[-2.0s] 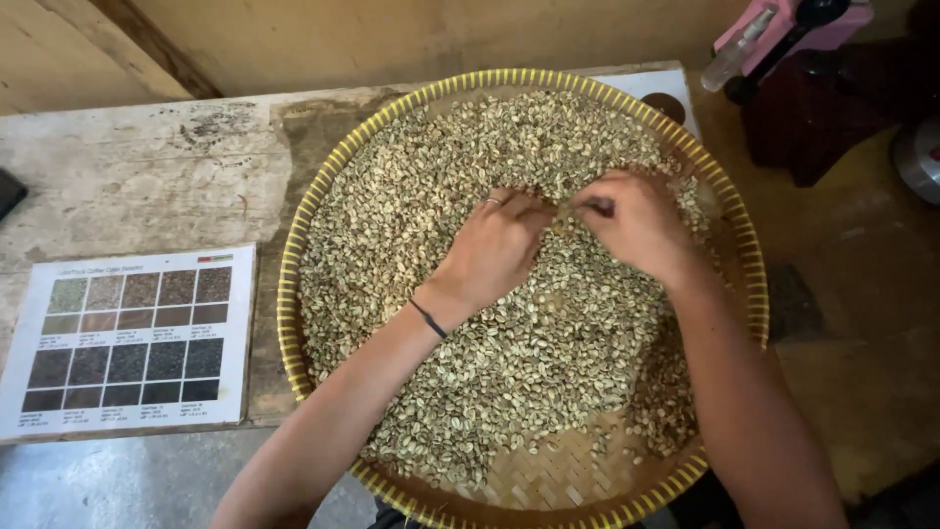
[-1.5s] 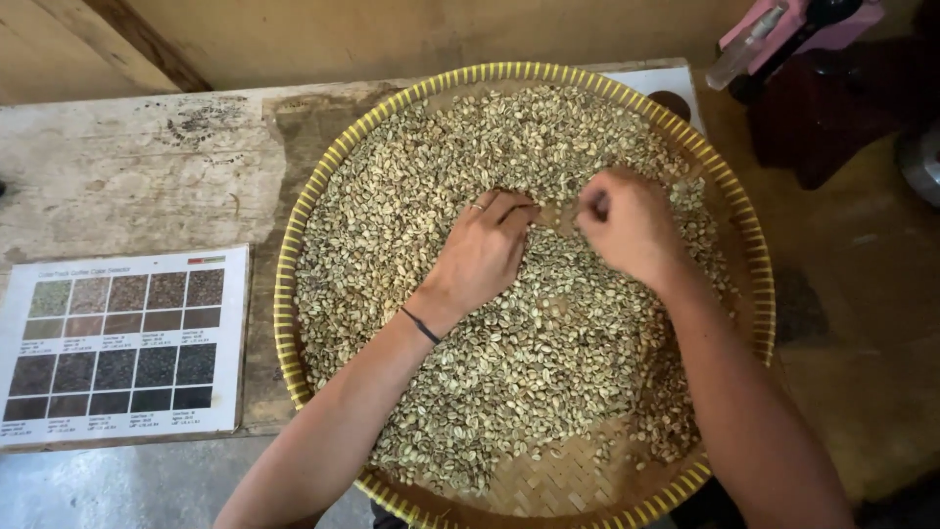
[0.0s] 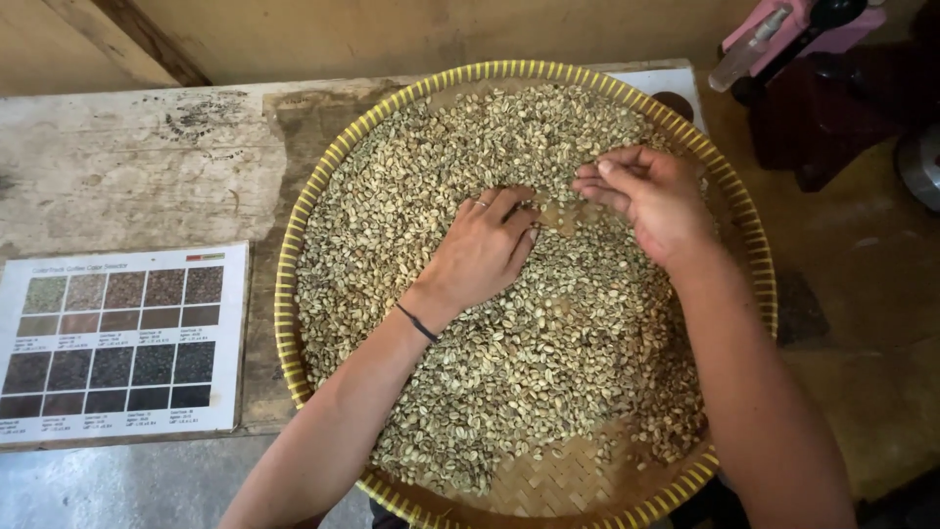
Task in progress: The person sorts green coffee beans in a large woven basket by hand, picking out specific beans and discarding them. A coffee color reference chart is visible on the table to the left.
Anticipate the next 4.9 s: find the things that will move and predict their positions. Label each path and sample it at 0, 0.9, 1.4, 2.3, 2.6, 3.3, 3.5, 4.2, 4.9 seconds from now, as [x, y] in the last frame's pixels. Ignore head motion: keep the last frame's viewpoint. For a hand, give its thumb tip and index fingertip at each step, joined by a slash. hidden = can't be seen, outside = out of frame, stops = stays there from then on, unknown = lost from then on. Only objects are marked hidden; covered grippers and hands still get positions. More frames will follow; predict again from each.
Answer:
small bunch of dark coffee beans: hidden hidden hidden [635, 191] [639, 195] [605, 218] [594, 226] [557, 266] hidden
left hand: [534, 234]/[536, 223] [534, 237]/[538, 223] [536, 228]/[543, 212] [533, 203]/[531, 194] [546, 226]/[536, 196] [505, 231]/[501, 231] [502, 246]/[498, 242] [494, 254]/[496, 250] [449, 206]/[458, 197]
right hand: [602, 166]/[596, 162] [585, 206]/[588, 203] [594, 197]/[594, 194] [634, 171]/[639, 161] [634, 174]/[632, 167] [590, 197]/[566, 203] [567, 238]/[556, 241] [542, 282]/[537, 274] [539, 281]/[536, 282]

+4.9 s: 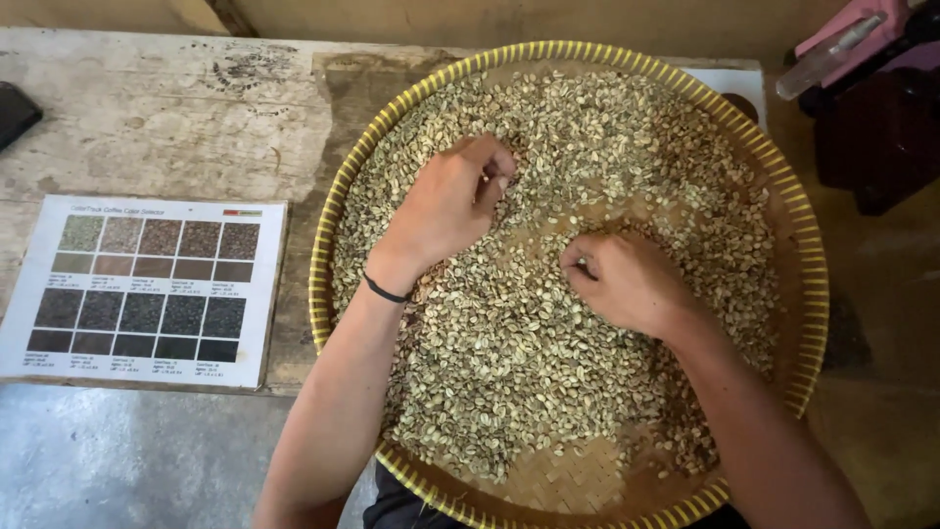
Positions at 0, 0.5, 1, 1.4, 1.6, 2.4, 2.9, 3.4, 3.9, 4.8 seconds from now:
small bunch of dark coffee beans: hidden hidden [637, 228] [630, 226] [608, 242] hidden hidden hidden hidden [635, 240]
left hand: [500, 187]/[510, 179] [531, 259]/[536, 258] [523, 267]/[532, 260] [547, 243]/[558, 229] [597, 234]/[596, 226] [648, 313]/[658, 312] [641, 341]/[649, 347] [636, 358]/[635, 350] [637, 356]/[624, 350] [603, 227]/[607, 224]
right hand: [580, 275]/[575, 275] [603, 228]/[594, 229] [617, 196]/[612, 190] [629, 207]/[612, 197] [614, 205]/[591, 216] [643, 170]/[628, 223] [650, 167]/[630, 219] [649, 172]/[627, 222] [645, 175]/[625, 224] [628, 184]/[608, 225]

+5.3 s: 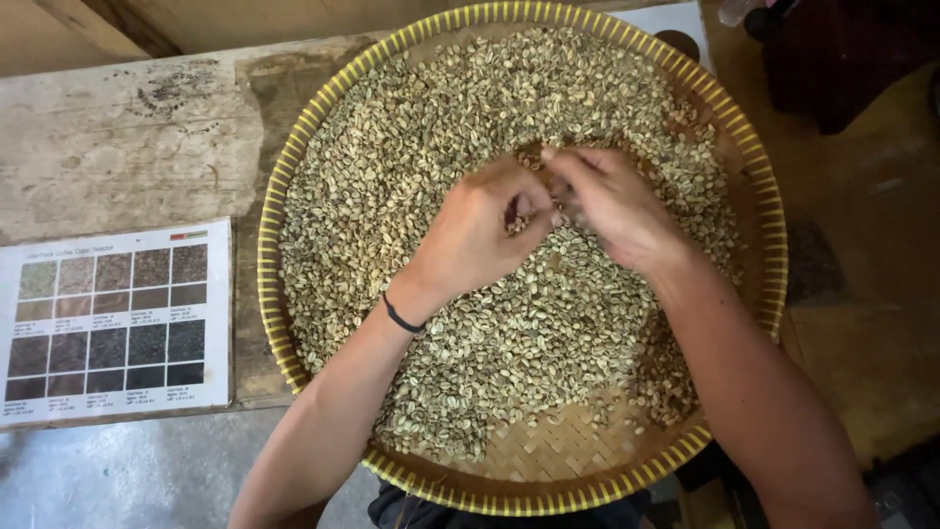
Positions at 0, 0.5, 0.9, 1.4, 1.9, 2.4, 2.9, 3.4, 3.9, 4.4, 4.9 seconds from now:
left hand: [553, 220]/[549, 217] [573, 299]/[579, 298] [571, 303]/[574, 308] [572, 280]/[566, 265] [563, 220]/[549, 209] [544, 204]/[528, 194] [432, 119]/[413, 75] [512, 179]/[488, 121] [546, 238]/[538, 165] [466, 157]/[444, 101] [528, 211]/[508, 142]
right hand: [554, 155]/[551, 196] [569, 140]/[576, 185] [565, 139]/[571, 186] [556, 143]/[562, 190] [533, 134]/[528, 188] [539, 160]/[541, 210] [538, 170]/[544, 212] [616, 202]/[627, 232] [890, 196]/[865, 210] [658, 183]/[643, 188] [544, 122]/[541, 107]

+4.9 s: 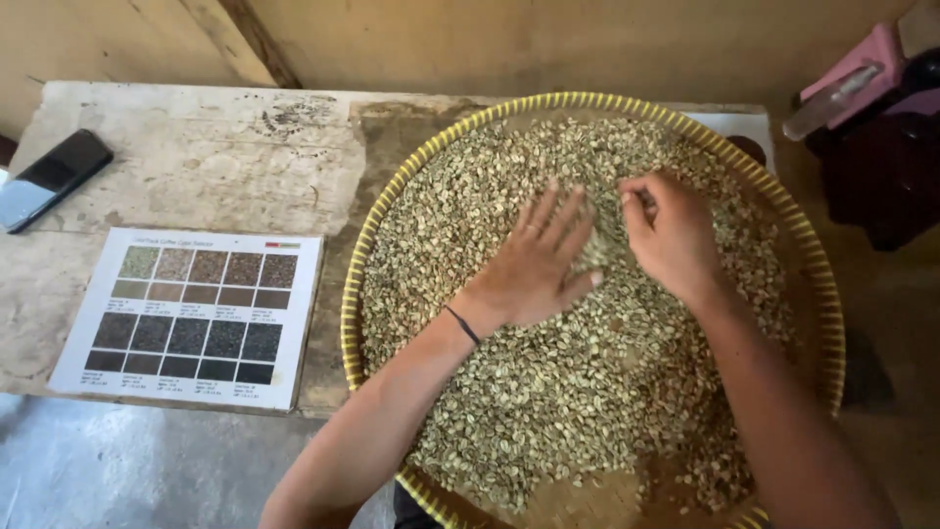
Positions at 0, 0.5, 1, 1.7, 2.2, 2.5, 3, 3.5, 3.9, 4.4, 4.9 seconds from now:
left hand: [606, 277]/[592, 212] [611, 333]/[628, 281] [487, 196]/[513, 182] [551, 234]/[570, 228] [585, 253]/[598, 245] [588, 253]/[601, 249] [594, 263]/[601, 258] [592, 227]/[591, 228] [598, 222]/[590, 243] [580, 262]/[581, 267] [555, 309]/[563, 300]
right hand: [624, 200]/[621, 186] [613, 201]/[604, 190] [628, 200]/[604, 168] [631, 245]/[625, 238] [628, 255]/[628, 247] [630, 246]/[632, 237] [631, 235]/[637, 229] [613, 242]/[605, 231] [605, 239]/[601, 223] [615, 226]/[608, 218] [613, 221]/[612, 213]

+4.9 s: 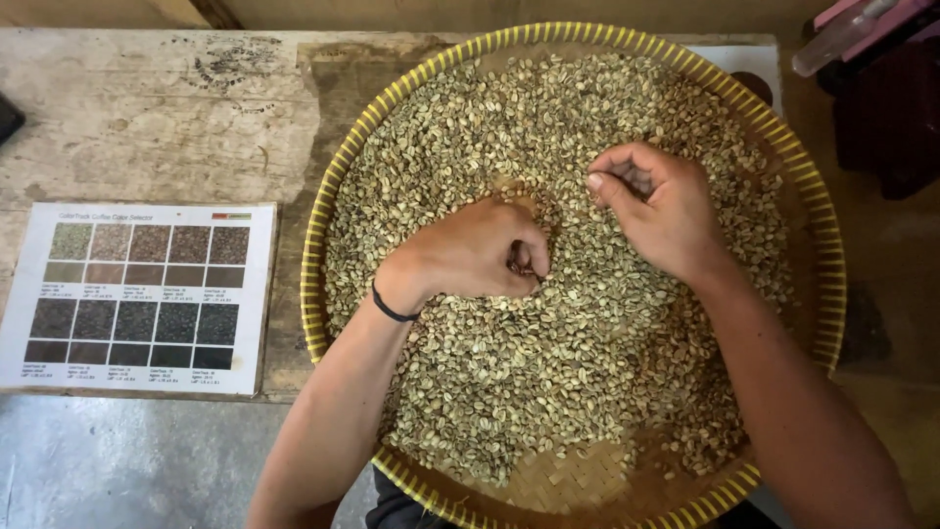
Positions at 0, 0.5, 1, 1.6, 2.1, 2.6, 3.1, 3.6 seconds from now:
few dark coffee beans: [637, 181] [628, 186] [620, 210] [622, 201] [624, 195] [627, 193] [624, 199] [620, 198]
left hand: [533, 286]/[543, 274] [540, 272]/[545, 265] [547, 224]/[555, 225] [547, 220]/[551, 229] [565, 283]/[581, 273] [566, 243]/[575, 243] [569, 229]/[578, 222] [541, 206]/[556, 214]
right hand: [599, 182]/[597, 173] [597, 195]/[593, 187] [580, 223]/[569, 214] [574, 217]/[564, 210] [595, 188]/[580, 186] [594, 191]/[581, 186] [595, 202]/[581, 198] [583, 205]/[572, 200]

